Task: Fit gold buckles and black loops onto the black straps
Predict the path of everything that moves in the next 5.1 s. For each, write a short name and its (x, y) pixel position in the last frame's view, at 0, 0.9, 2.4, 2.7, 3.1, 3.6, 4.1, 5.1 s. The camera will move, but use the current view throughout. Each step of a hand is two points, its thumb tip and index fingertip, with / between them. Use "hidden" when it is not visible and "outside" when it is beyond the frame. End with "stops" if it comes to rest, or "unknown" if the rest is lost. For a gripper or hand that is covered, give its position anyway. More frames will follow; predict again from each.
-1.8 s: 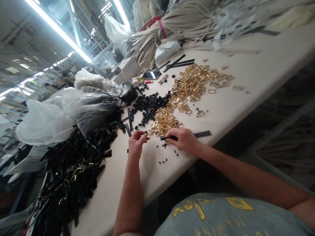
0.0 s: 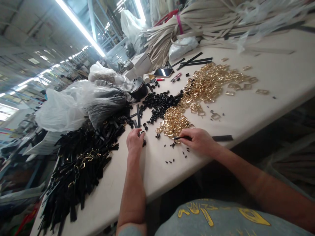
black strap: (203, 138) (197, 138) (196, 141) (199, 140) (194, 140) (186, 138) (193, 138) (195, 136)
small black loop: (140, 132) (155, 133) hidden hidden (172, 139) (165, 137) (171, 138) (171, 133)
left hand: (144, 133)/(144, 132) (157, 135)/(155, 135) unknown
right hand: (180, 140)/(182, 141) (175, 139)/(176, 139) (177, 141)/(172, 129) (175, 143)/(172, 135) (175, 142)/(179, 142) (176, 139)/(177, 137) (174, 140)/(175, 138) (179, 135)/(178, 135)

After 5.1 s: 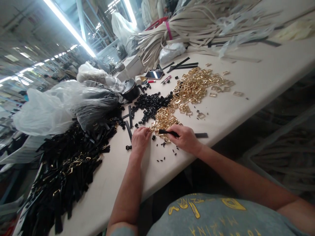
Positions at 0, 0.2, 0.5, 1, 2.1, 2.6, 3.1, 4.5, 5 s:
black strap: (183, 134) (183, 134) (182, 134) (183, 134) (184, 133) (180, 133) (177, 133) (173, 134) (170, 131)
gold buckle: (151, 130) (150, 130) (149, 131) (150, 132) (162, 131) (164, 130) stops
left hand: (150, 132)/(150, 130) (150, 132)/(150, 132) (151, 131)/(149, 129) (152, 132)/(148, 131) (161, 128)/(160, 128) (163, 129)/(159, 127) (163, 128)/(160, 127) (162, 130)/(158, 132) (164, 130)/(161, 129)
right hand: (168, 134)/(167, 134) (168, 134)/(167, 134) (168, 135)/(166, 134) (168, 135)/(166, 135) (169, 132)/(168, 132) (170, 132)/(167, 130) (169, 132)/(167, 133) (169, 135)/(171, 138) (172, 133)/(173, 137)

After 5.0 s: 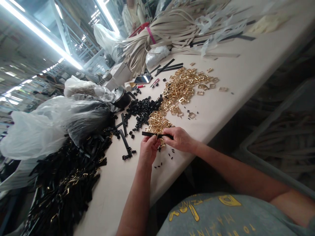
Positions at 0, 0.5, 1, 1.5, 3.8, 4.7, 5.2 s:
black strap: (163, 136) (163, 135) (164, 135) (164, 139) (148, 119) (146, 123) (146, 125)
left hand: (156, 135)/(154, 134) (157, 135)/(155, 134) (147, 135)/(154, 134) (161, 142)/(159, 136) outside (149, 142)/(149, 142) (148, 137)/(149, 135)
right hand: (165, 137)/(167, 141) (161, 137)/(162, 138) (160, 136)/(167, 138) (162, 141)/(168, 142) (155, 134)/(158, 134) (156, 137)/(157, 137) (155, 138)/(155, 138)

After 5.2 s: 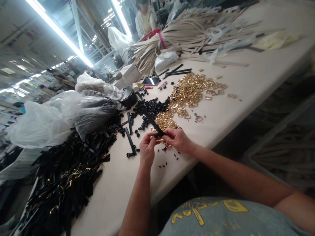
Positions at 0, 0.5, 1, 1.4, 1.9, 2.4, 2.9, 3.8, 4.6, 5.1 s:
black strap: (154, 125) (150, 127) (151, 129) (154, 127) (153, 128) (149, 127) (152, 123) (148, 135) (105, 163) (36, 210)
small black loop: (155, 136) (156, 137) (160, 137) (161, 136) (160, 139) (162, 137) (161, 134) (159, 137) hidden hidden
left hand: (156, 136)/(156, 134) (156, 136)/(153, 135) (158, 139)/(157, 136) (159, 139)/(159, 136) (159, 139)/(158, 137) (162, 140)/(161, 137) (162, 140)/(159, 137) (161, 138)/(158, 137) (119, 159)/(122, 159) (35, 207)/(50, 208)
right hand: (162, 137)/(162, 138) (162, 140)/(162, 142) (165, 139)/(167, 143) (163, 139)/(164, 142) (163, 140)/(163, 142) (166, 140)/(163, 140) (163, 137)/(162, 138) (162, 140)/(165, 142) (160, 136)/(162, 134) (163, 135)/(163, 136)

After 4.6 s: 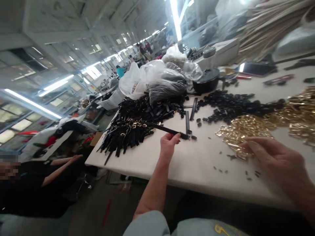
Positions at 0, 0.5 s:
black strap: (166, 130) (122, 129)
left hand: (180, 134)/(179, 136) (123, 127)/(127, 133)

